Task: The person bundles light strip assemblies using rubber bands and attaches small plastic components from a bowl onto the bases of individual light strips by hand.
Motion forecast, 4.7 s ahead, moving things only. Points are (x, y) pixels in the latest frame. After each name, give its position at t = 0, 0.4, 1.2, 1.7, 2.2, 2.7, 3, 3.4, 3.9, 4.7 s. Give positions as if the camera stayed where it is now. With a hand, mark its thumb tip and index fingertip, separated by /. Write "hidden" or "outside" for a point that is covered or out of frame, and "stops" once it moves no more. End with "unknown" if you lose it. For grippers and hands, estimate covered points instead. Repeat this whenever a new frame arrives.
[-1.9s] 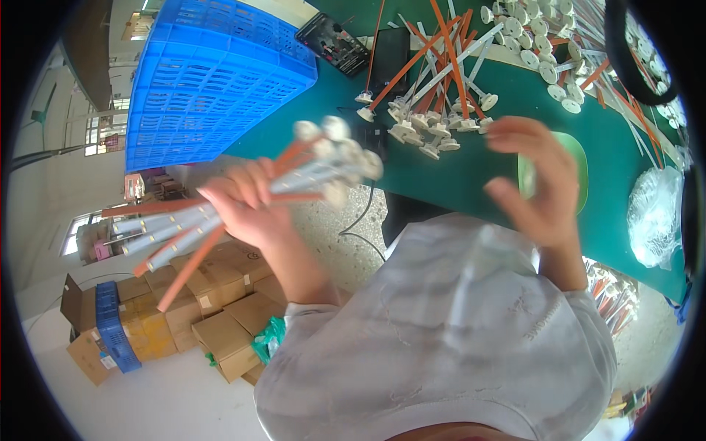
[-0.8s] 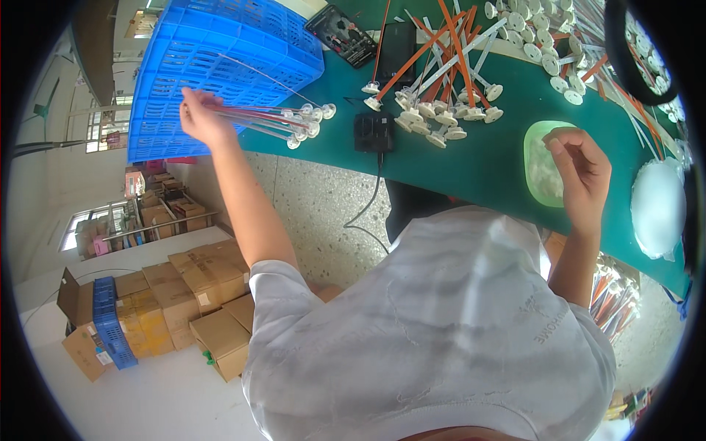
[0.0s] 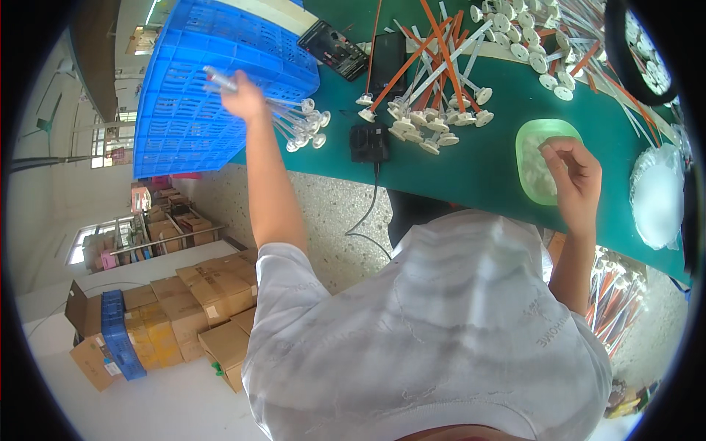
bundle of LED light strips: (269, 108) (267, 102) (372, 308) (459, 221) (498, 201) (529, 171) (438, 151) (435, 144) (426, 147) (452, 147)
thin rubber band: hidden hidden hidden hidden hidden hidden hidden hidden (674, 223) (470, 148)
left hand: (243, 69)/(242, 73) (221, 71)/(226, 81) (400, 346)/(382, 307) (481, 263)/(505, 163) (490, 238)/(493, 209) (504, 193)/(495, 215) (434, 164)/(445, 181) (430, 150)/(441, 166) (424, 156)/(437, 171) (444, 154)/(469, 134)

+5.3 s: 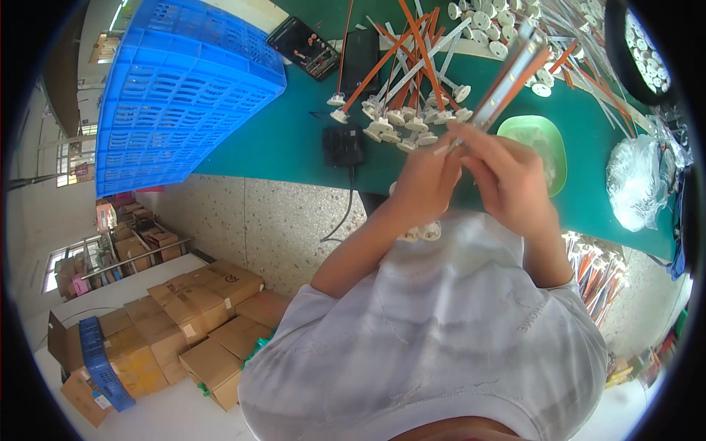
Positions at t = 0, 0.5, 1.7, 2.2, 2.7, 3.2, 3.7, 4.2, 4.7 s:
bundle of LED light strips: (461, 141) (463, 142) (441, 146) (431, 131) (434, 139) (434, 142) (443, 166) (429, 151) (439, 165)
left hand: (460, 157)/(461, 139) (461, 163)/(465, 156) (446, 164)/(457, 142) (420, 135)/(440, 133) (422, 140)/(436, 156) (434, 148)/(429, 156) (439, 175)/(435, 167) (427, 162)/(419, 157) (435, 178)/(429, 171)
right hand: (474, 166)/(460, 140) (471, 169)/(465, 152) (453, 154)/(450, 154) (447, 151)/(455, 146) (453, 173)/(451, 155) (442, 167)/(448, 161) (442, 180)/(438, 186) (440, 176)/(441, 163) (443, 175)/(437, 187)

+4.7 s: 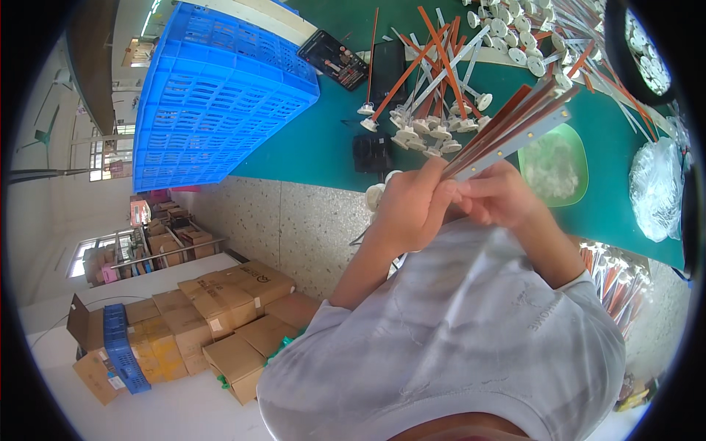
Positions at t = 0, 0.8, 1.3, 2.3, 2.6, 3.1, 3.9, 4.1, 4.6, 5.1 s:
bundle of LED light strips: (456, 171) (455, 170) (448, 162) (449, 171) (461, 178) (470, 185) (327, 192) (326, 199) (502, 41) hidden
left hand: (452, 182)/(447, 176) (451, 180)/(447, 175) (448, 170)/(443, 171) (447, 180)/(443, 179) (457, 188)/(458, 185) (460, 210)/(468, 188) (314, 174)/(327, 179) (307, 185)/(318, 189) (393, 201)/(399, 155) (493, 202)/(478, 203)
right hand: (460, 180)/(455, 191) (457, 187)/(454, 187) (461, 187)/(459, 177) (461, 200)/(462, 192) (463, 198)/(465, 194) (455, 208)/(463, 190) (396, 280)/(394, 212) (388, 272)/(397, 230) (541, 153)/(599, 102) unknown

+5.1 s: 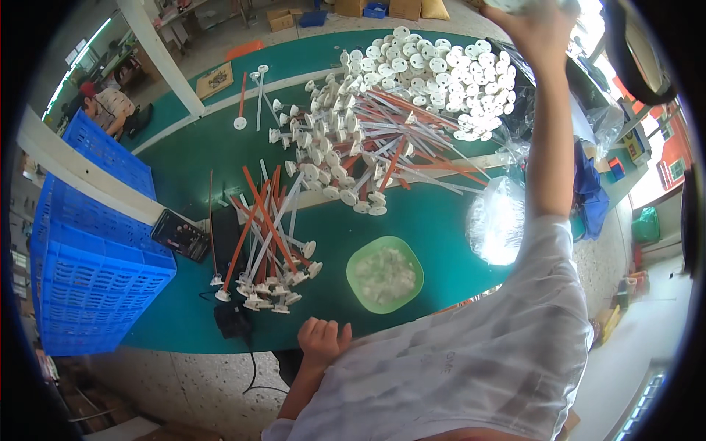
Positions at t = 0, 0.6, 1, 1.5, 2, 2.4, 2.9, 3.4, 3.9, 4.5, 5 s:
bundle of LED light strips: (529, 9) (443, 37) (387, 58) hidden hidden hidden hidden hidden hidden hidden hidden
bundle of LED light strips: hidden hidden hidden (274, 242) (264, 228) (265, 229) (272, 225) (270, 229) (271, 232) (263, 238) (264, 239)
left hand: (346, 324)/(334, 331) (336, 321)/(329, 328) (343, 318)/(333, 330) (344, 319)/(338, 329) (346, 317)/(338, 327) (345, 317)/(338, 327) (346, 317)/(339, 328) (346, 317)/(339, 328) (305, 324)/(303, 339) (296, 297)/(271, 278) (275, 296)/(279, 284)
right hand: (486, 13)/outside (447, 54)/(436, 24) (368, 71)/(368, 46) (249, 227)/(288, 219) (241, 221)/(262, 208) (247, 223)/(260, 215) (253, 207)/(254, 204) (256, 212)/(258, 210) (254, 216)/(254, 215) (249, 204)/(244, 208) (262, 202)/(255, 203)

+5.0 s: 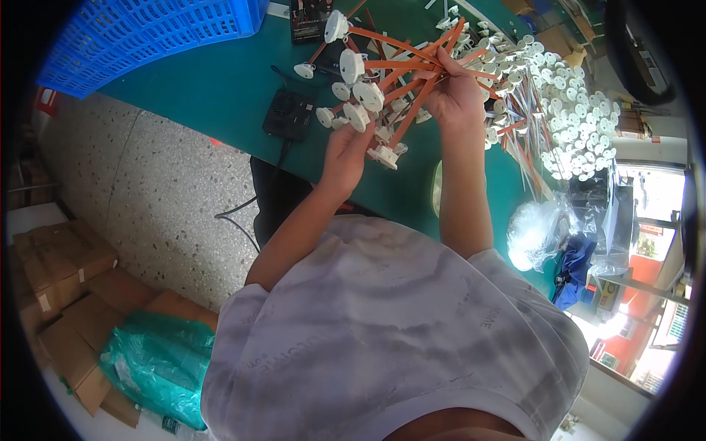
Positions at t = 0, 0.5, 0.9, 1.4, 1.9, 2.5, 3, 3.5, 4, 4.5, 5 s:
bundle of LED light strips: (417, 75) (414, 75) (412, 79) (421, 81) (426, 108) (376, 106) (321, 119) (199, 137) (220, 144) (225, 140) (228, 141)
small bunch of LED light strips: hidden hidden hidden hidden hidden hidden hidden (389, 87) (382, 82) (413, 57) (413, 58)
left hand: (371, 127)/(380, 121) (360, 119)/(371, 122) (386, 139)/(384, 139) (368, 144)/(385, 133) (375, 190)/(348, 122) (414, 159)/(407, 128) (373, 135)/(369, 120) (202, 108)/(222, 123) (241, 123)/(257, 151) (251, 121)/(262, 149) (254, 123)/(263, 150)
right hand: (443, 52)/(436, 47) (440, 52)/(433, 48) (440, 56)/(433, 52) (451, 51)/(443, 46) (413, 99)/(404, 103) (359, 103)/(357, 106) (321, 132)/(334, 78) (393, 94)/(400, 86) (385, 95)/(394, 95) (411, 77)/(421, 82) (407, 86)/(418, 85)

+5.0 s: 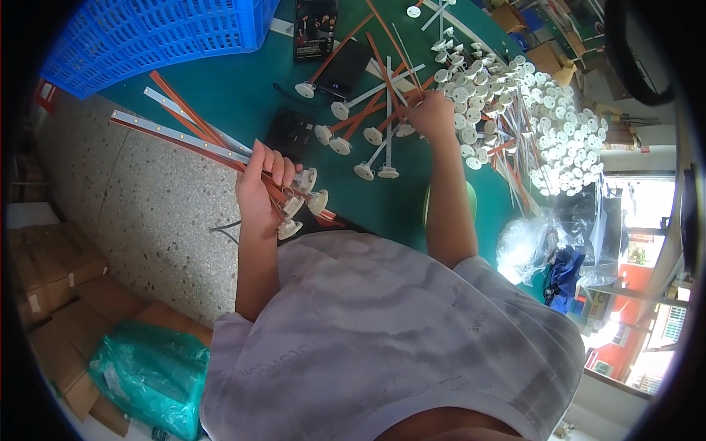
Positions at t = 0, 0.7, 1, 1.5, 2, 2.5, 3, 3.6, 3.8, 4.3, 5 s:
bundle of LED light strips: (229, 157) (237, 154) (239, 153) (243, 152) (243, 151) (245, 155) (255, 153) (295, 138) (360, 132) (439, 189) (451, 174)
small bunch of LED light strips: (408, 79) (409, 88) (417, 81) (393, 87) (387, 91) (415, 97) (443, 107) (424, 98) hidden hidden hidden
right hand: (402, 107)/(412, 106) (405, 110)/(416, 110) (406, 106)/(414, 109) (394, 103)/(402, 104) (373, 108)/(393, 116) (401, 96)/(398, 99) (433, 89)/(420, 93) (382, 111)/(387, 87) (330, 186)/(341, 134) (402, 194)/(409, 181) (427, 177)/(471, 111)

